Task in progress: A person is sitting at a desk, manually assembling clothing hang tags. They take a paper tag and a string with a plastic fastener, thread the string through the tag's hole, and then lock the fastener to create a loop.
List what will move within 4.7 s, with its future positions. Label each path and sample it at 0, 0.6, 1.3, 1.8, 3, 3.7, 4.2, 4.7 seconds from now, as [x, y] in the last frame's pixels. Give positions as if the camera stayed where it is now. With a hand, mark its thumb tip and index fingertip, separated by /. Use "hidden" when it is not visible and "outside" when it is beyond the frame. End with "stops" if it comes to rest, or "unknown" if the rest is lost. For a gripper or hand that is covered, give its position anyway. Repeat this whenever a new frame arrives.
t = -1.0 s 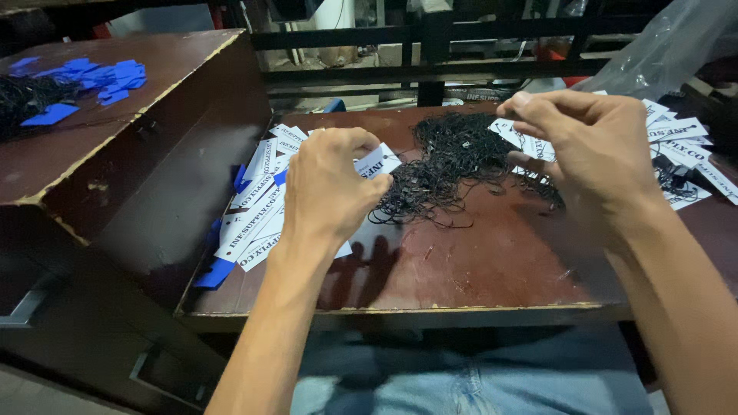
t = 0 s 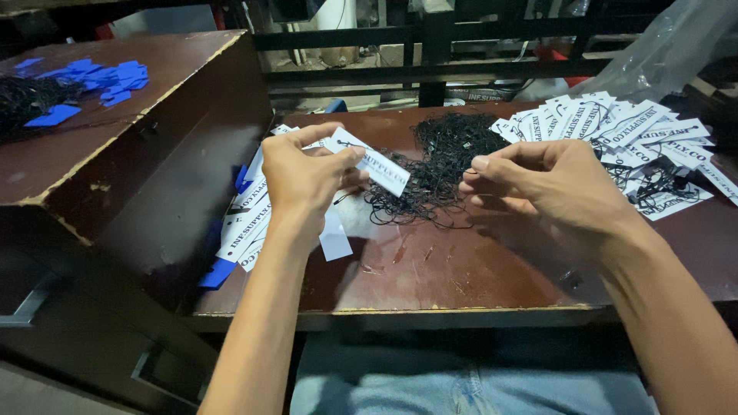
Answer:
white printed hang tag with black string: [369, 163] [379, 141] [396, 148] [390, 143] [583, 105] [620, 108] [625, 102] [625, 102]
left hand: [364, 148]/[343, 128] [362, 134]/[348, 107] [386, 127]/[383, 108] [384, 119]/[382, 106] [358, 177]/[360, 183] [359, 184]/[361, 180] [360, 189]/[362, 195] [358, 190]/[358, 191]
right hand: [477, 161]/[471, 176] [468, 174]/[468, 189] [427, 154]/[432, 138] [414, 173]/[412, 162] [572, 137]/[617, 110] [614, 119]/[635, 115] [491, 187]/[486, 178] [475, 198]/[470, 199]

